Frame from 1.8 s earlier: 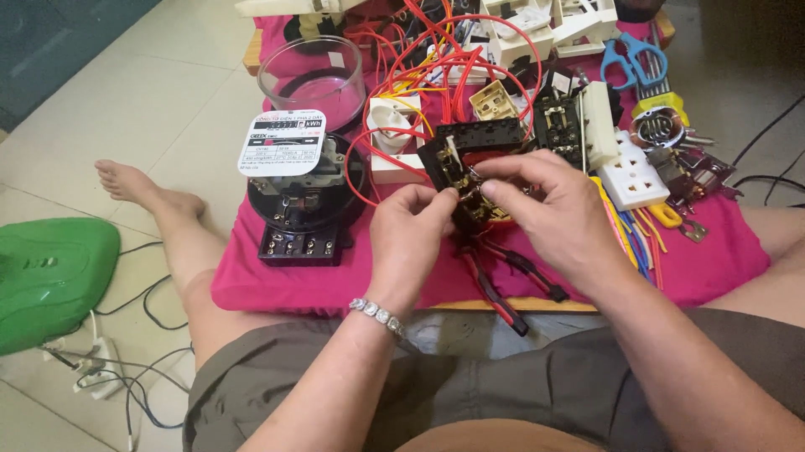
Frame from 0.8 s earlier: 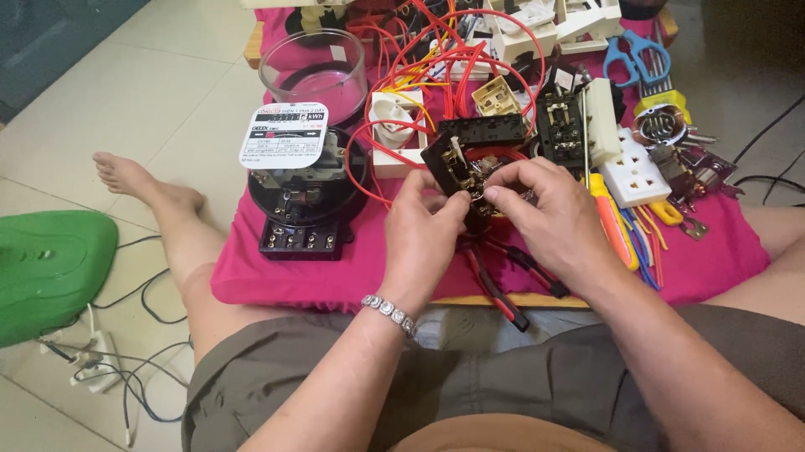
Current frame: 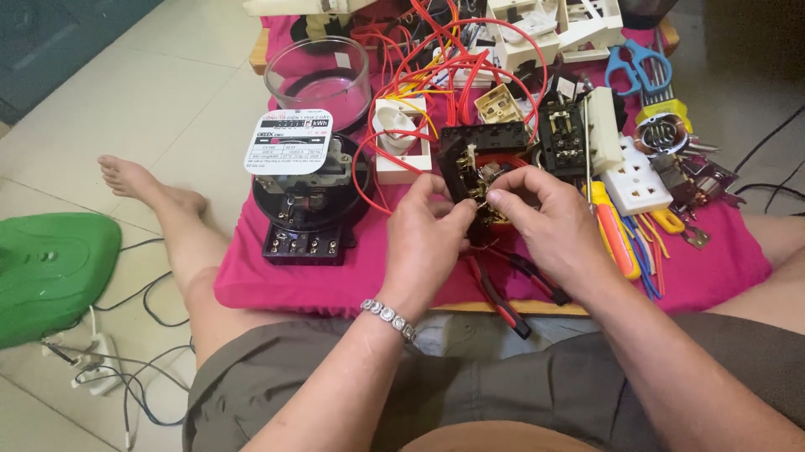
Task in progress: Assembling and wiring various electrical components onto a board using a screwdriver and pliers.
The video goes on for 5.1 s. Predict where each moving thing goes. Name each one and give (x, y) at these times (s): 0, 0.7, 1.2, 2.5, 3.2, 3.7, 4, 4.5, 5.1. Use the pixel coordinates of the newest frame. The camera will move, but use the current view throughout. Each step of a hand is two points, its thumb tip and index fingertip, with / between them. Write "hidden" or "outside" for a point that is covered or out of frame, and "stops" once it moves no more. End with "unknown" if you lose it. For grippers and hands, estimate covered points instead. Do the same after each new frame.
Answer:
black socket plate with brass terminals: (463, 186) (461, 185) (451, 181) (450, 174) (448, 173) (467, 174) (467, 177) (465, 167) (465, 174)
left hand: (468, 210)/(458, 203) (466, 204)/(458, 202) (462, 198)/(451, 200) (462, 191)/(447, 196) (445, 182)/(437, 175) (448, 179)/(436, 178) (466, 198)/(454, 185) (466, 193)/(456, 190) (456, 201)/(450, 193)
right hand: (495, 201)/(492, 195) (494, 199)/(491, 196) (489, 207)/(489, 205) (485, 198)/(491, 199) (515, 171)/(514, 164) (500, 185)/(500, 185) (498, 187)/(497, 183) (490, 188)/(498, 179) (490, 191)/(496, 182)

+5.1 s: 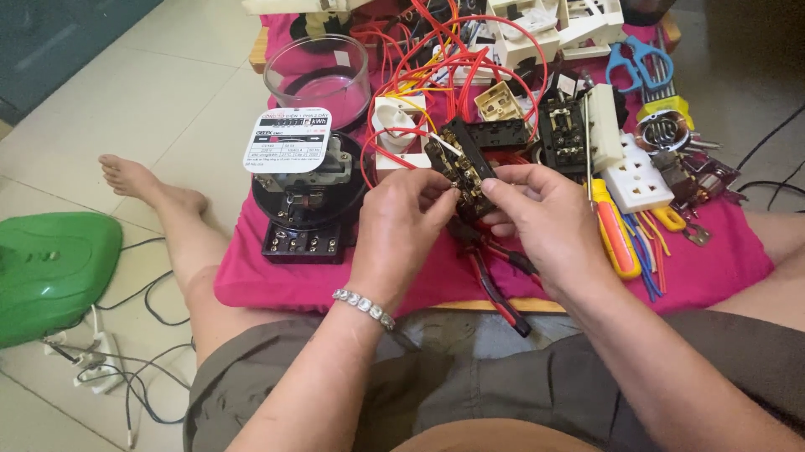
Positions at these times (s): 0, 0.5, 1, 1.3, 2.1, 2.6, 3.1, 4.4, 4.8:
black socket plate with brass terminals: (462, 169) (462, 168) (462, 170) (463, 168) (459, 165) (453, 160) (432, 153) (415, 147) (412, 148)
long red-handled screwdriver: (589, 177) (589, 177) (589, 177) (589, 177) (589, 177) (589, 177) (589, 177) (521, 249) (526, 246)
left hand: (453, 196)/(447, 189) (457, 192)/(449, 184) (456, 187)/(448, 186) (457, 185)/(454, 177) (444, 187)/(445, 187) (442, 178)/(425, 179) (431, 171)/(433, 169) (419, 181)/(420, 160) (416, 181)/(418, 165)
right hand: (487, 186)/(494, 178) (494, 182)/(497, 178) (492, 185)/(495, 183) (493, 183)/(495, 180) (486, 188)/(489, 179) (484, 182)/(481, 171) (514, 171)/(535, 162) (559, 302)/(539, 265) (571, 299)/(555, 265)

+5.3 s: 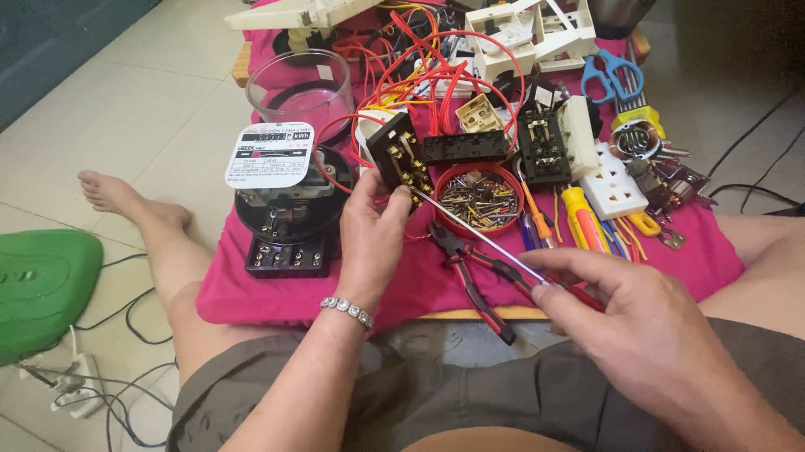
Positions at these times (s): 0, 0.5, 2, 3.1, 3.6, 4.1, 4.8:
black socket plate with brass terminals: (400, 159) (401, 156) (411, 157) (413, 157) (412, 155) (411, 159) (417, 157)
long red-handled screwdriver: (509, 257) (509, 256) (513, 259) (519, 279) (521, 264) (515, 277) (508, 289)
right hand: (548, 297)/(534, 275) (542, 296)/(535, 284) (563, 290)/(542, 278) (541, 308)/(528, 290) (553, 309)/(541, 280) (540, 312)/(529, 287) (517, 324)/(497, 280)

